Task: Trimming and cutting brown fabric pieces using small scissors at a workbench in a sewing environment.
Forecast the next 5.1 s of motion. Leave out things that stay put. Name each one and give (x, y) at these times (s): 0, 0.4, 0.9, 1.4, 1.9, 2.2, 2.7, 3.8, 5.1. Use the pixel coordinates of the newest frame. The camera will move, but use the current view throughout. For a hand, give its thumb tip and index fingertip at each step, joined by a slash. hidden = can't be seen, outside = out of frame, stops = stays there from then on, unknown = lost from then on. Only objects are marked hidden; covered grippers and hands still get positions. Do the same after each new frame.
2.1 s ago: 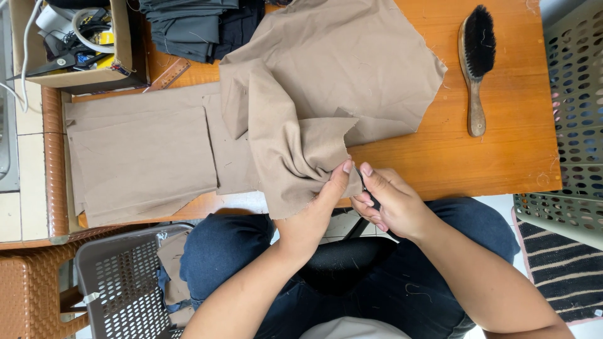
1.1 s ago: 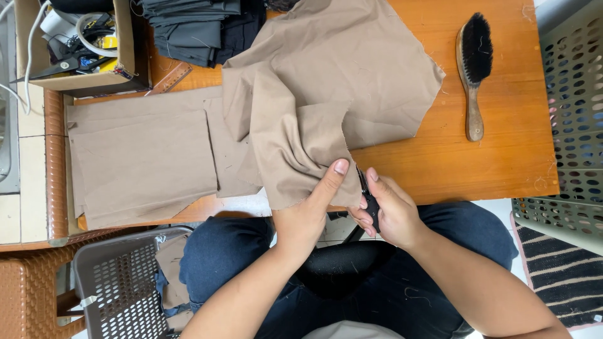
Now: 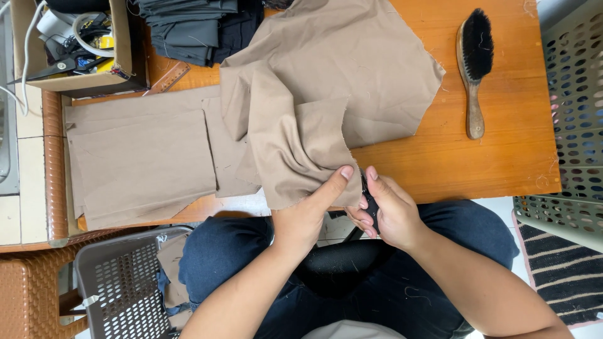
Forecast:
left hand: (351, 179)/(329, 153) (346, 171)/(321, 143) (350, 171)/(328, 147) (353, 171)/(331, 148) (352, 174)/(328, 148) (350, 172)/(325, 146) (351, 173)/(326, 146) (350, 172)/(327, 148) (351, 178)/(326, 153)

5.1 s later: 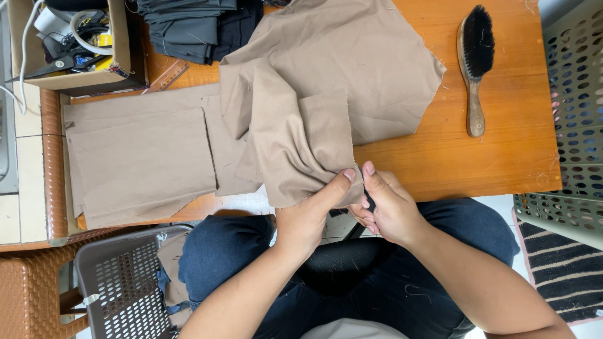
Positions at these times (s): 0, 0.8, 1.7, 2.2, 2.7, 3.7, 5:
large brown fabric piece: (324, 92) (337, 112) (342, 134) (331, 152) (333, 142) (346, 66) (350, 69)
small black thread snips: (368, 198) (415, 171) (459, 138) (474, 154) (414, 173) (432, 172) (476, 157)
left hand: (352, 177)/(327, 152) (372, 263)/(352, 238) (325, 283)/(300, 277) (353, 303)/(352, 279) (294, 223)/(290, 211) (306, 191)/(306, 173) (352, 171)/(360, 167)
right hand: (368, 164)/(366, 208) (387, 170)/(387, 164) (430, 138)/(430, 136) (432, 154)/(434, 163) (387, 179)/(384, 180) (410, 180)/(408, 178) (449, 169)/(427, 145)

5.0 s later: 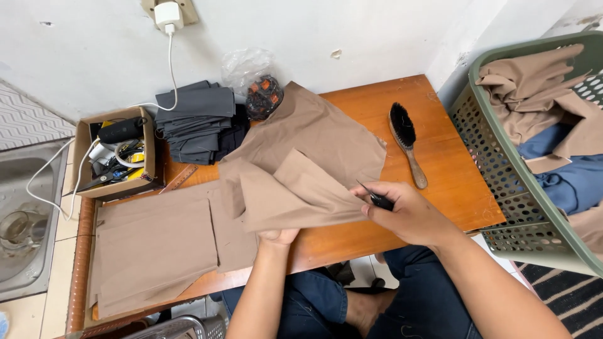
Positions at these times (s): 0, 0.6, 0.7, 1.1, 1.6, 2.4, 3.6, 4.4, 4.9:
large brown fabric piece: (303, 158) (302, 154) (303, 152) (310, 139) (314, 135) (318, 137) (327, 140) stops
small black thread snips: (378, 198) (372, 199) (377, 195) (383, 177) (387, 178) (366, 172) (362, 183) stops
left hand: (324, 229)/(331, 226) (330, 213)/(335, 175) (339, 201)/(337, 186) (330, 166)/(321, 164) (337, 164)/(329, 169) (352, 180)/(328, 175) (360, 189)/(352, 178) stops
right hand: (366, 208)/(349, 196) (367, 206)/(351, 209) (368, 202)/(355, 206) (368, 182)/(364, 178) (367, 184)/(367, 183) (373, 169)/(360, 174) (376, 166)/(381, 197) stops

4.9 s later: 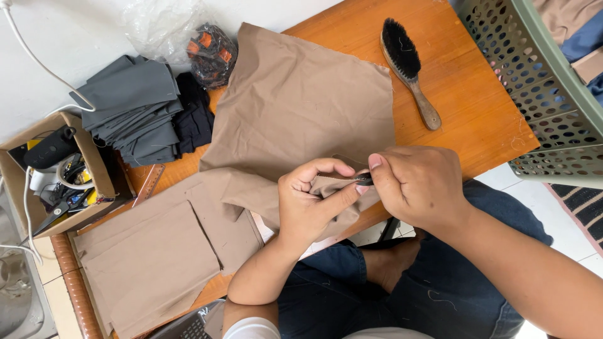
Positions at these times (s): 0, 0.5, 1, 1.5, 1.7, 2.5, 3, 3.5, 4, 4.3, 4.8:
large brown fabric piece: (298, 126) (298, 125) (298, 125) (299, 125) (299, 125) (299, 126) (298, 127) (299, 127) (303, 135) (300, 148) (299, 155)
small black thread snips: (363, 179) (364, 178) (364, 175) (362, 175) (362, 176) (362, 174) (366, 177) (364, 175) (419, 254) (410, 250) (399, 245)
left hand: (366, 186)/(352, 173) (368, 185)/(355, 172) (372, 184)/(358, 171) (372, 184)/(361, 170) (372, 184)/(360, 170) (374, 182)/(362, 168) (377, 185)/(367, 172) (377, 184)/(364, 170) (335, 211)/(320, 203) (288, 235)/(272, 230) (291, 244)/(287, 230)
right hand: (380, 148)/(398, 193) (380, 147)/(399, 192) (380, 145)/(400, 190) (380, 145)/(399, 189) (381, 146)/(399, 190) (378, 147)/(398, 190) (383, 150)/(400, 195) (381, 147)/(400, 190) (396, 276)/(402, 262) (389, 249)/(388, 249) (359, 221)/(363, 215)

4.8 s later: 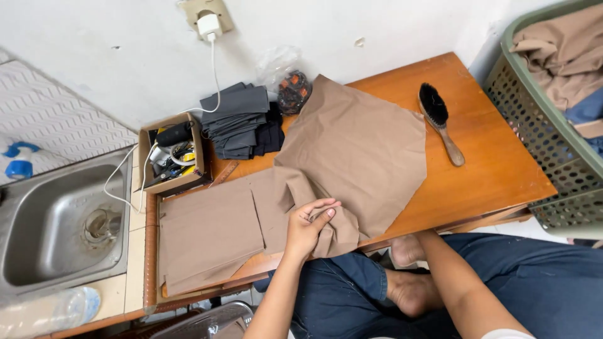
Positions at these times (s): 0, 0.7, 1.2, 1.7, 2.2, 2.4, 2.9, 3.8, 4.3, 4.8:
large brown fabric piece: (349, 162) (342, 152) (338, 155) (338, 155) (338, 155) (338, 155) (338, 155) (342, 149) (341, 147) (352, 148)
small black thread snips: (421, 242) (413, 254) (406, 271) (411, 278) (404, 299) (391, 314) (397, 264) (420, 196) (418, 191) (471, 218)
left hand: (337, 210)/(336, 200) (317, 196)/(318, 188) (400, 259)/(411, 260) (416, 272)/(386, 284) (376, 299)/(365, 298) (361, 302)/(348, 302) (336, 282)/(330, 281) (374, 187)/(370, 189) (368, 193)/(366, 187) (365, 219)/(362, 211)
right hand: (388, 227)/(392, 225) (413, 264)/(423, 258) (402, 277)/(411, 274) (411, 285)/(414, 278) (402, 304)/(406, 308) (386, 311)/(387, 312) (384, 249)/(395, 259) (401, 203)/(419, 203) (399, 203)/(418, 200) (440, 233)/(467, 226)

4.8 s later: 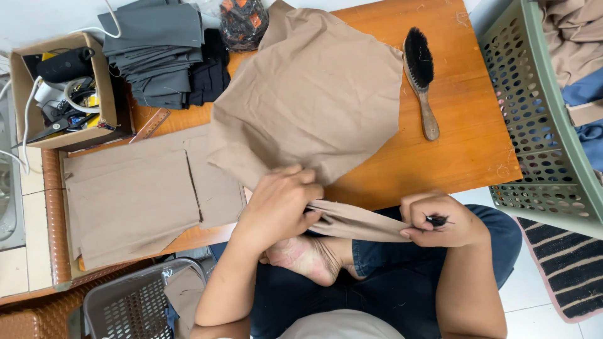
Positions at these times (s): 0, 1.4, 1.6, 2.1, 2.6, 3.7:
large brown fabric piece: (309, 113) (320, 135) (320, 136) (314, 134) (308, 131) (305, 130)
small black thread snips: (438, 221) (417, 204) (404, 200) (394, 184) (351, 164) (346, 167)
left hand: (314, 212)/(311, 203) (331, 196)/(319, 201) (322, 195)/(317, 192) (256, 235)/(254, 242) (223, 221)/(206, 214) (229, 215)/(215, 192)
right hand: (399, 233)/(432, 231) (401, 215)/(396, 216) (393, 209)/(386, 210) (383, 184)/(376, 187) (354, 166)/(351, 159) (351, 173)/(347, 164)

